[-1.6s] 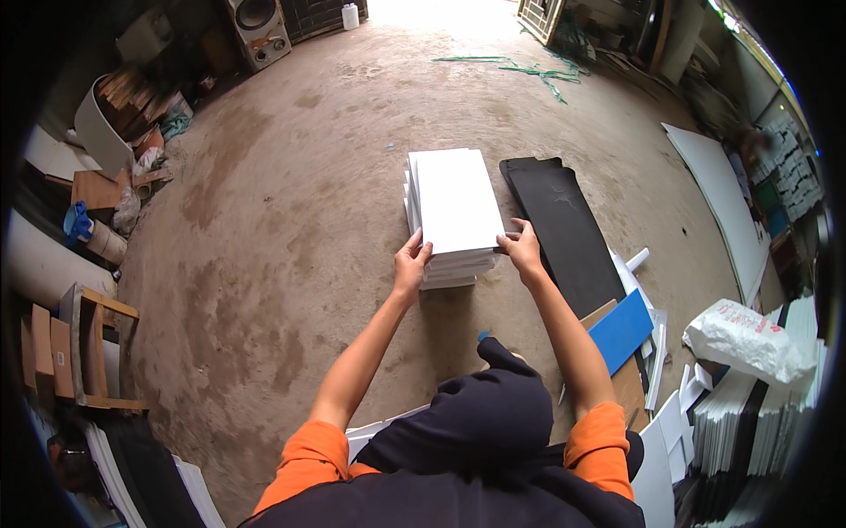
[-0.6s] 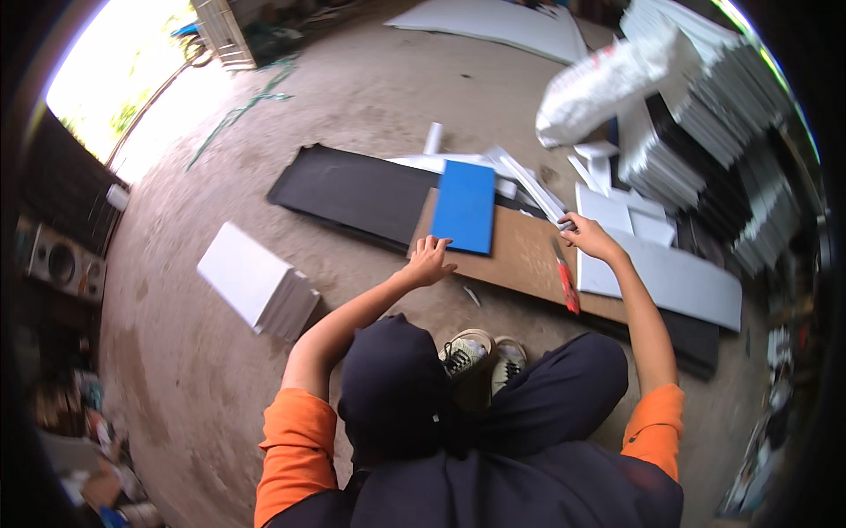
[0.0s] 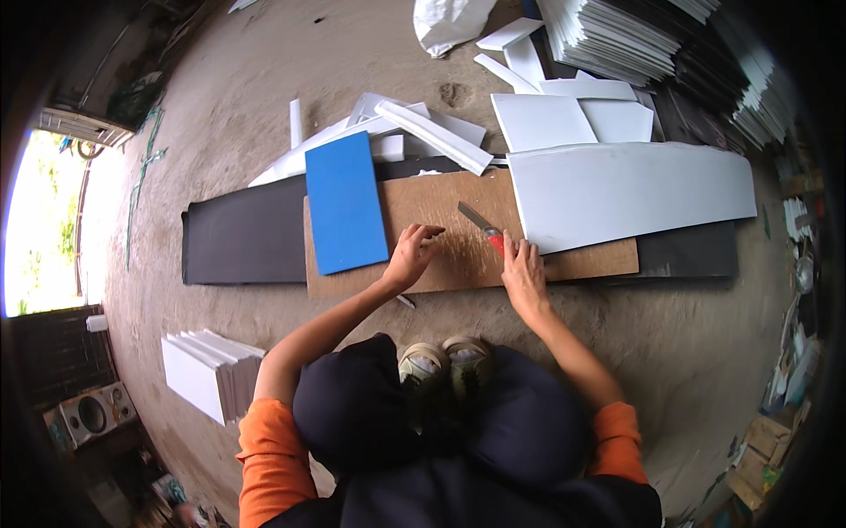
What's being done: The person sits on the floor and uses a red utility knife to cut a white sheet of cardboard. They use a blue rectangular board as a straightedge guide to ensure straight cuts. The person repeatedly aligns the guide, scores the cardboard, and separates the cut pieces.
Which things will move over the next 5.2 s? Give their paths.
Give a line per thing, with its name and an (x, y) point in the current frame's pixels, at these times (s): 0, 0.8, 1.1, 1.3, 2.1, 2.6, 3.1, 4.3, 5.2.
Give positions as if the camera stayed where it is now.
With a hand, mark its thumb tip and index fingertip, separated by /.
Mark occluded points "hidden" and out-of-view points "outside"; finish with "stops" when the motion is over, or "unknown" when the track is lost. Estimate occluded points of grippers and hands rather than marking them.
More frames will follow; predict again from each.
red utility knife: (492, 235) (534, 261) (519, 254) (517, 282) (475, 297) (455, 261) (462, 252) (593, 225) (485, 207)
long white cardboard sheet: (632, 193) (632, 193) (632, 193) (632, 193) (632, 193) (632, 193) (632, 193) (626, 194) (526, 193)
left hand: (436, 244)/(440, 228) (525, 217)/(530, 215) (500, 194)/(508, 195) (506, 212)/(511, 209) (392, 156)/(407, 144) (368, 144)/(381, 140) (431, 181)/(436, 184) (529, 229)/(509, 204) (356, 252)/(307, 240)
right hand: (515, 264)/(511, 233) (545, 288)/(557, 246) (548, 256)/(541, 249) (533, 249)/(525, 298) (500, 265)/(527, 286) (484, 251)/(518, 279) (473, 239)/(503, 257) (580, 241)/(579, 241) (497, 231)/(492, 200)

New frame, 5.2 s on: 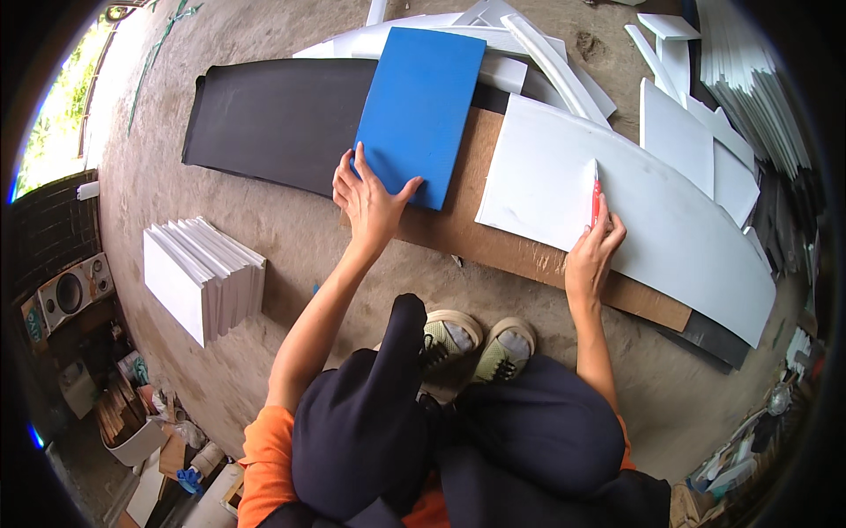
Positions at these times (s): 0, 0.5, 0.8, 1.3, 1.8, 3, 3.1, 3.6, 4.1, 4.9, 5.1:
red utility knife: (598, 205) (605, 211) (579, 203) (584, 198) (637, 231) (680, 261) (693, 270) (686, 282) stops
blue rectangular board: (419, 116) (415, 113) (415, 113) (415, 113) (419, 114) (565, 178) (592, 190) (581, 186) (575, 191) stops
long white cardboard sheet: (637, 207) (652, 216) (654, 218) (652, 213) (658, 208) (661, 223) (663, 228) (680, 226) stops
left hand: (416, 182)/(357, 147) (443, 193)/(421, 156) (477, 223)/(478, 192) (477, 209)/(475, 187) (407, 170)/(350, 142) (506, 110)/(498, 100) (547, 116)/(536, 105) (491, 160)/(501, 138) (498, 170)/(503, 146) stops
right hand: (590, 230)/(605, 198) (598, 228)/(614, 207) (575, 224)/(591, 203) (579, 218)/(595, 201) (629, 239)/(647, 228) (668, 266)/(692, 249) (680, 264)/(703, 255) (642, 222)/(674, 208) (639, 232)/(669, 218) stops

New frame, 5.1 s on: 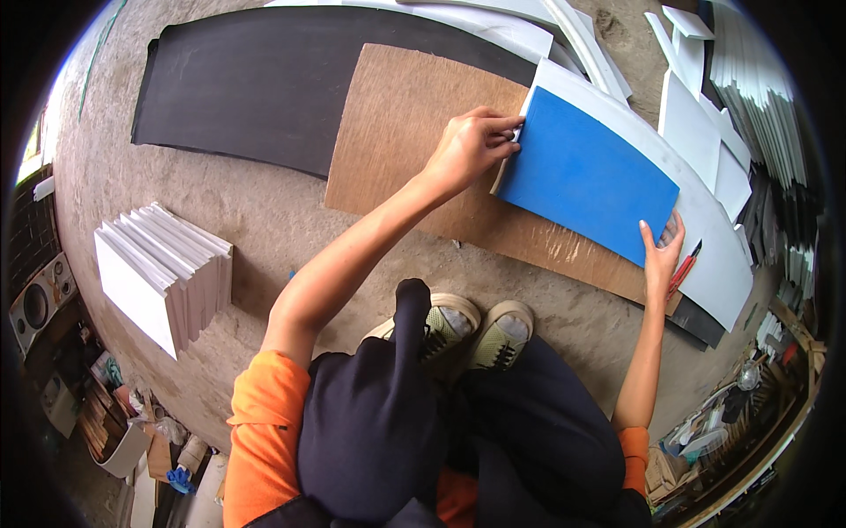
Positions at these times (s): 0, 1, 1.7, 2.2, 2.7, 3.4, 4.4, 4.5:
blue rectangular board: (588, 176) (592, 176) (587, 173) (599, 175) (596, 171) (575, 169) (556, 191) (550, 185)
left hand: (515, 146)/(523, 120) (512, 150)/(523, 116) (486, 162)/(535, 136) (526, 207)/(570, 158) (526, 206)/(566, 157) (660, 160)/(659, 132) (620, 223)/(638, 199) (617, 217)/(635, 193)
right hand: (644, 221)/(674, 211) (642, 221)/(675, 210) (639, 215)/(665, 199) (642, 211)/(664, 195) (641, 207)/(660, 193) (637, 212)/(664, 197) (637, 235)/(655, 228) (646, 247)/(670, 248)

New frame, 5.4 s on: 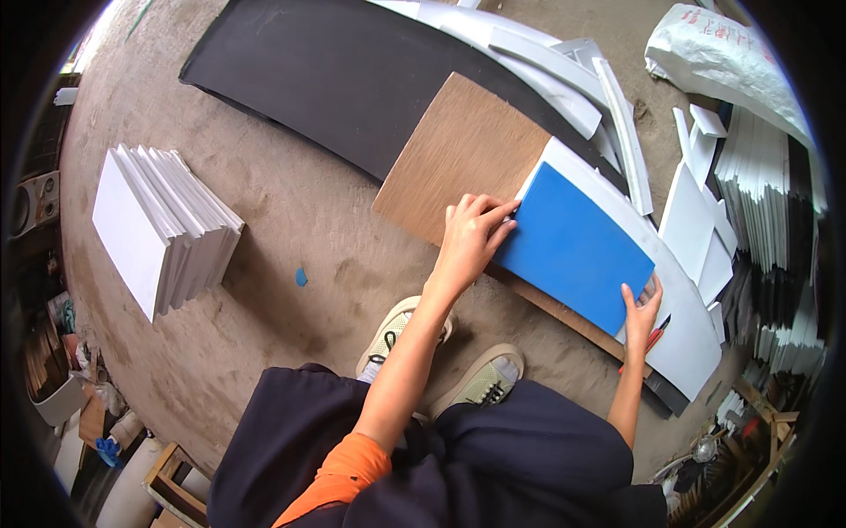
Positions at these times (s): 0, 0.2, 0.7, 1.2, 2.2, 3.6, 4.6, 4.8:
red utility knife: (653, 339) (653, 339) (653, 339) (645, 333) (636, 287) (633, 322) (644, 290) (645, 290)
blue rectangular board: (576, 247) (574, 246) (572, 249) (586, 257) (588, 258) (594, 260) (612, 215) (613, 215)
left hand: (512, 225)/(517, 203) (513, 228)/(518, 201) (614, 265)/(634, 240) (623, 283)/(643, 262) (620, 281)/(642, 260) (559, 241)/(558, 197) (552, 171)/(520, 115) (553, 172)/(522, 115)
right hand: (624, 285)/(654, 275) (624, 285)/(654, 275) (610, 282)/(650, 277) (633, 333)/(653, 337) (628, 291)/(626, 292) (613, 312)/(620, 318) (623, 286)/(635, 288) (623, 286)/(635, 288)

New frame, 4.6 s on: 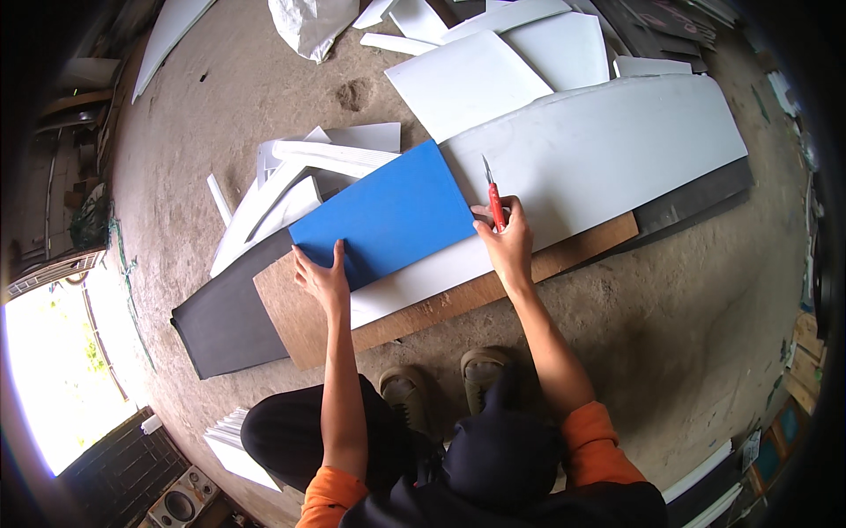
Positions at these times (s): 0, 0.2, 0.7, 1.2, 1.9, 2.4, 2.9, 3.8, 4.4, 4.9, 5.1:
red utility knife: (494, 201) (496, 199) (525, 207) (510, 199) (466, 187) (460, 177) (502, 251) (482, 217) (478, 186) (464, 183) (498, 247)
blue rectangular board: (385, 215) (385, 214) (389, 220) (381, 223) (387, 245) stops
left hand: (341, 242)/(293, 248) (343, 241)/(294, 246) (387, 192)/(351, 166) (427, 151)/(417, 148) (437, 167)/(426, 172) stops
right hand: (480, 222)/(493, 207) (480, 221)/(493, 206) (501, 205)/(511, 202) (493, 215)/(502, 206) (475, 203)/(482, 185) (470, 190)/(477, 182) (511, 259)/(518, 249) (490, 230)/(498, 221) (486, 203)/(496, 199) (476, 200)/(481, 194) (505, 259)/(511, 253)

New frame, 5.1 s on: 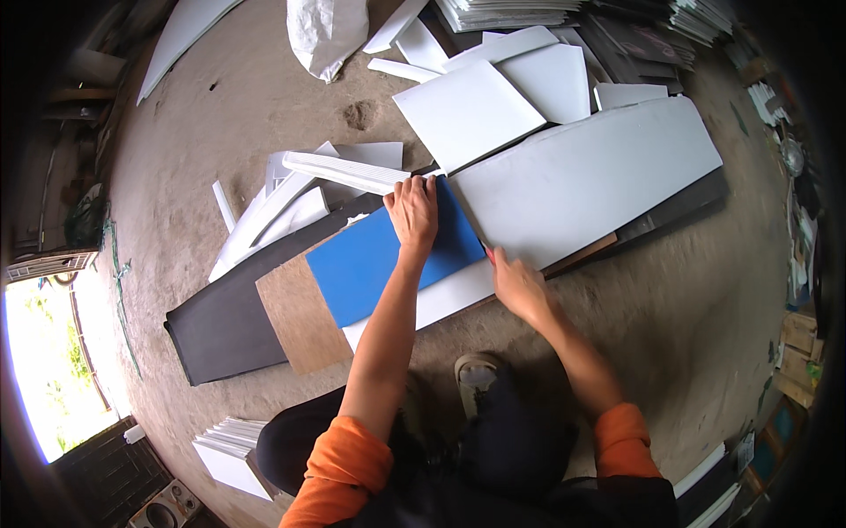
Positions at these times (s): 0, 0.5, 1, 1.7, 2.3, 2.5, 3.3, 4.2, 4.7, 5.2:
red utility knife: (490, 255) (504, 284) (519, 279) (538, 235) (599, 238) (555, 258) (516, 261) (494, 238) (499, 247) (483, 236)
blue rectangular board: (389, 253) (390, 248) (313, 237) (280, 241) stops
long white cardboard sheet: (534, 206) (534, 206) (534, 206) (526, 211) (530, 176) (521, 176) (516, 192) (524, 191) (521, 189) (515, 184)
left hand: (432, 180)/(423, 187) (460, 213)/(449, 196) (387, 233)/(380, 214) (464, 224)/(439, 192) (463, 201)/(445, 161) (456, 213)/(447, 182) (456, 215)/(451, 199) (484, 221)/(467, 197) (488, 216)/(470, 196) (473, 210)/(457, 192)
right hand: (497, 267)/(502, 261) (505, 295)/(513, 287) (516, 292)/(524, 283) (541, 252)/(539, 223) (593, 273)/(593, 268) (558, 286)/(567, 280) (520, 287)/(531, 282) (506, 259)/(511, 253) (510, 274)/(515, 271) (491, 251)/(495, 251)

